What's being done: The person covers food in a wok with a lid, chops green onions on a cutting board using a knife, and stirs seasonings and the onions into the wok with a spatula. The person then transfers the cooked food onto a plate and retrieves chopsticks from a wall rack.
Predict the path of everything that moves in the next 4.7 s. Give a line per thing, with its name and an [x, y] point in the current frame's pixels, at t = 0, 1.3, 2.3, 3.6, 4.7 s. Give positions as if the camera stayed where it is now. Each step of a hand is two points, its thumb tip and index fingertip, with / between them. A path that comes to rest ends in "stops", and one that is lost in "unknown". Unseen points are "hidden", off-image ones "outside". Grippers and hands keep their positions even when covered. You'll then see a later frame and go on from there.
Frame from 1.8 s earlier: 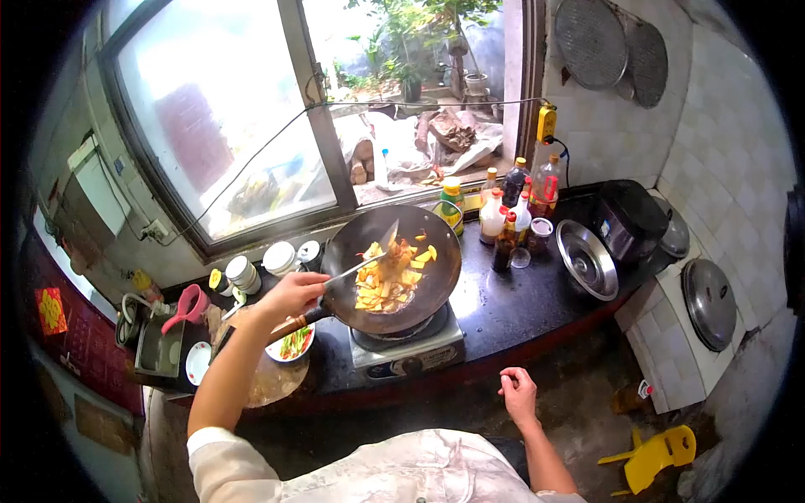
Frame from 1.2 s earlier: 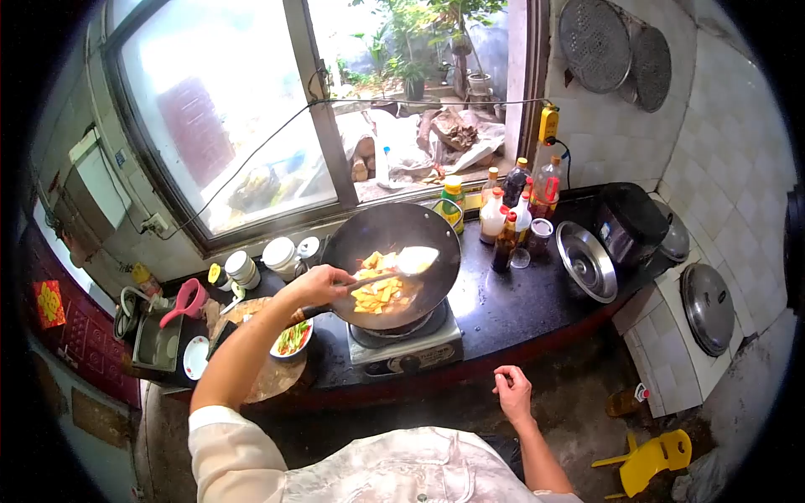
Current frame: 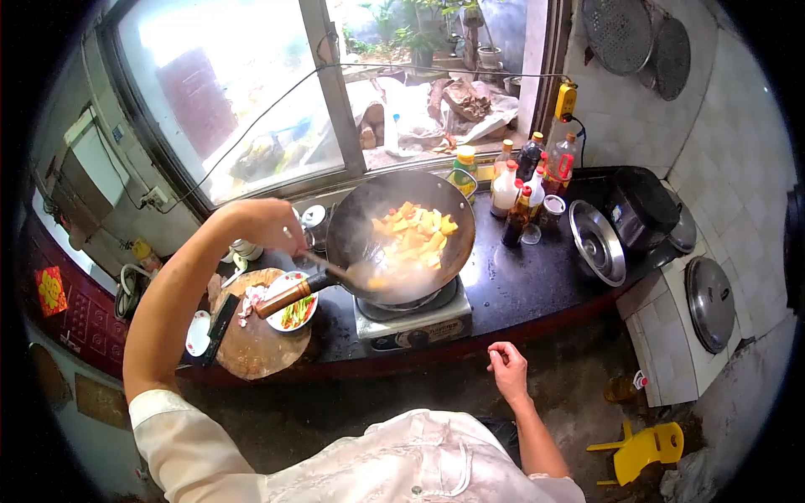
metal spatula: [347, 272] [405, 237] [371, 256] [392, 235] [233, 318]
round steel wok lid: [597, 243] [597, 243] [597, 244] [491, 195] [413, 206]
left hand: [294, 253]/[301, 251] [361, 269]/[367, 255] [357, 342]/[359, 327] [333, 337]/[347, 324] [238, 371]/[228, 360]
right hand: [493, 352]/[492, 350] [548, 287]/[546, 285] [598, 267]/[596, 269] [547, 246]/[545, 239] [467, 242]/[466, 241]

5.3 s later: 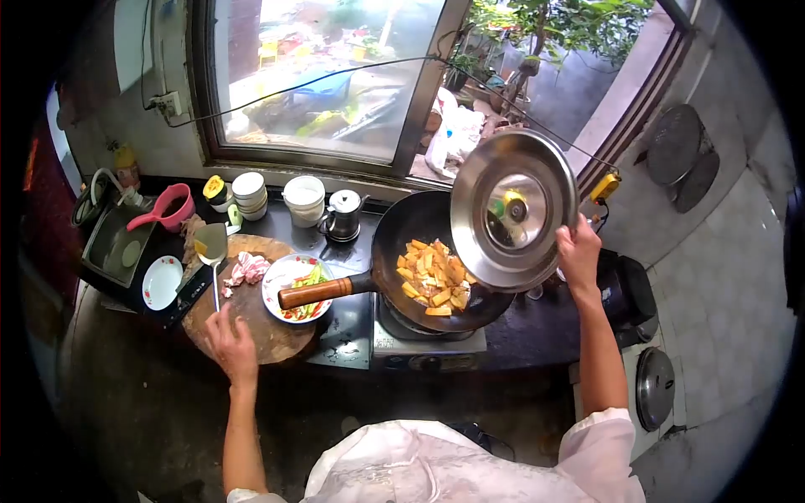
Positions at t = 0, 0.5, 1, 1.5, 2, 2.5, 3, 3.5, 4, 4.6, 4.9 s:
round steel wok lid: [513, 210] [449, 226] [451, 262] [449, 261] [445, 267] stops
left hand: [238, 323]/[228, 307] [409, 299]/[409, 265] [437, 324]/[427, 302] [472, 328]/[452, 307] [322, 378]/[318, 394] unknown
right hand: [567, 227]/[567, 215] [490, 264]/[477, 244] [487, 328]/[468, 304] [485, 312]/[480, 301] [408, 355]/[417, 357] [184, 345]/[186, 338] [177, 304]/[179, 300] [178, 280]/[178, 274] [82, 248]/[90, 253] [70, 239]/[73, 242] [105, 235]/[111, 230]

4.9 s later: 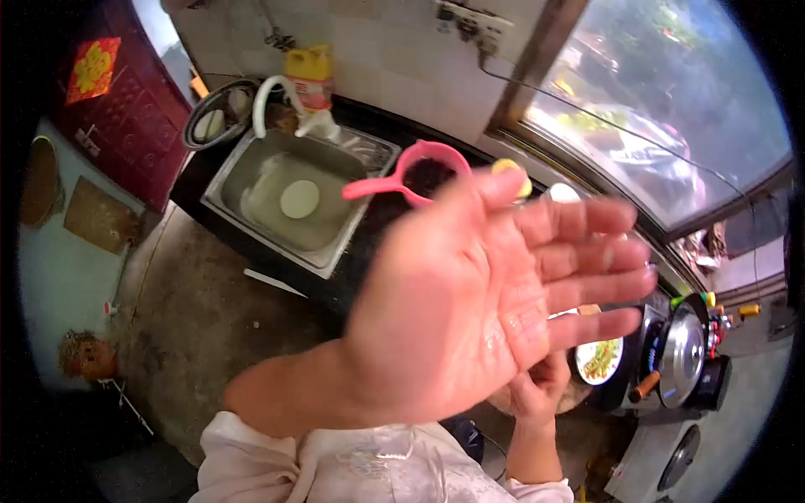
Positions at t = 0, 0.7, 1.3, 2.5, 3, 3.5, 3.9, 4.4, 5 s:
metal spatula: [521, 307] [521, 307] [517, 302] [530, 321] [543, 317] [544, 302] [533, 292] [547, 279] [536, 275]
white and green plastic tub lid: hidden [514, 246] [514, 246] [566, 244] [614, 234] stops
left hand: [521, 168]/[623, 226] [300, 192]/[320, 207] [465, 376]/[459, 361] [546, 226]/[547, 221] [602, 227]/[599, 220] [598, 265]/[587, 268] [487, 334]/[493, 311] [496, 289]/[511, 281] [475, 379]/[479, 356]
right hand: [503, 361]/[510, 345] [307, 249]/[292, 251] [517, 399]/[534, 386] [502, 420]/[512, 418] [511, 407]/[520, 405] [505, 381]/[514, 382] [460, 356]/[463, 349] [581, 378]/[576, 376] [584, 384]/[578, 383]

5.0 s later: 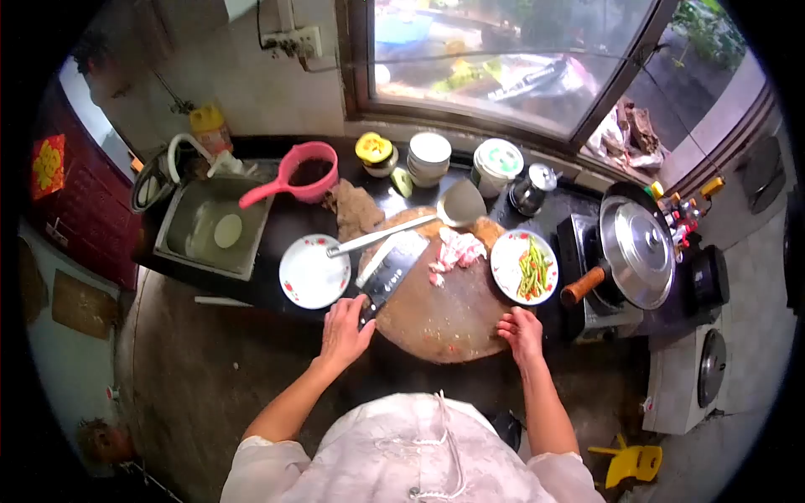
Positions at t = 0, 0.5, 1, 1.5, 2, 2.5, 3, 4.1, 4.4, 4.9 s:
left hand: [371, 321]/[363, 295] [366, 322]/[359, 300] [355, 360]/[349, 345] [291, 487]/[282, 485] outside outside outside outside outside outside
right hand: [517, 308]/[511, 310] [453, 353]/[451, 339] [480, 381]/[473, 372] [321, 464]/[307, 467] outside outside outside outside outside outside

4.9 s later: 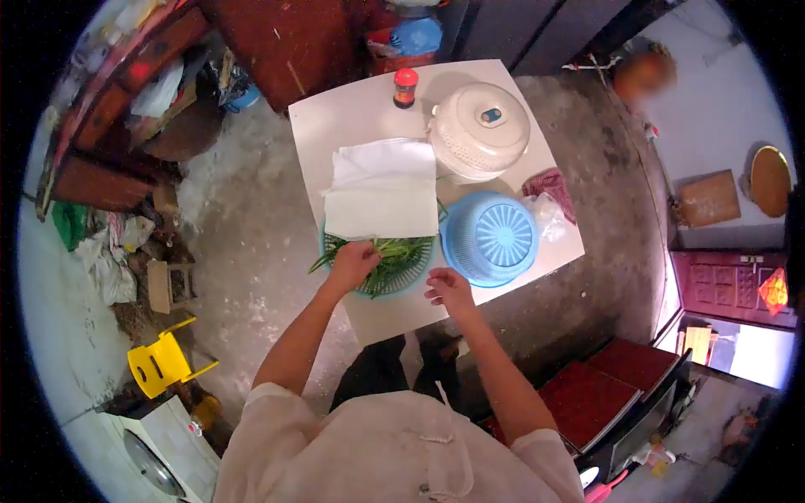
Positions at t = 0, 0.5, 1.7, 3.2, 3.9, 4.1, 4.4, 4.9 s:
left hand: [379, 257]/[372, 257] [422, 290]/[410, 286] [388, 246]/[385, 244] [389, 267]/[392, 258] [384, 275]/[375, 272] [388, 273]/[376, 265] [403, 261]/[390, 255] [403, 270]/[391, 255]
right hand: [432, 279]/[431, 273] [416, 267]/[409, 269] [424, 282]/[425, 271] [402, 312]/[391, 294] [433, 273]/[437, 265] [430, 275]/[433, 265] [432, 286]/[434, 273] [401, 290]/[407, 262]

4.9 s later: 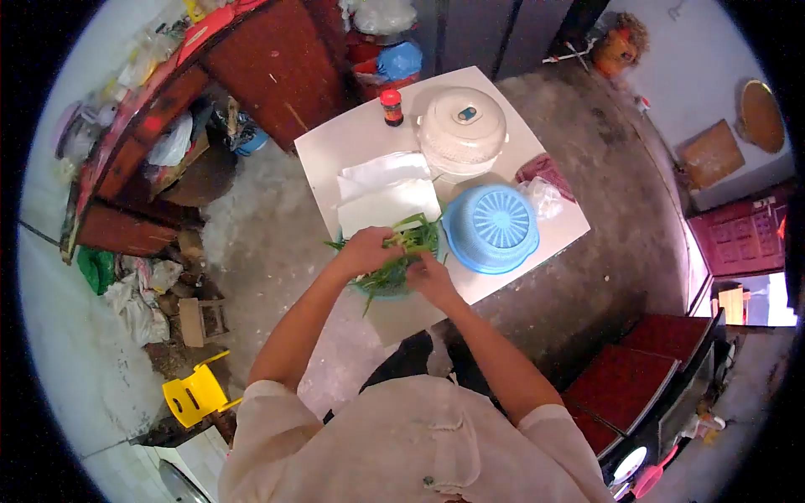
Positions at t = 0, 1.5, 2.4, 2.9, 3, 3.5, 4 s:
bunch of green onions: hidden hidden [392, 246] [398, 247] [400, 246] [367, 241] [326, 204]
left hand: [402, 251]/[393, 243] [402, 292]/[396, 285] [374, 242]/[372, 242] [415, 262]/[417, 261] [415, 271]/[411, 266] [370, 243]/[379, 258] [317, 185]/[335, 209]
right hand: [409, 278]/[411, 252] [425, 284]/[422, 279] [421, 251]/[415, 256] [421, 245]/[420, 249] [422, 247]/[418, 251] [420, 260]/[422, 267] [420, 279]/[426, 270]

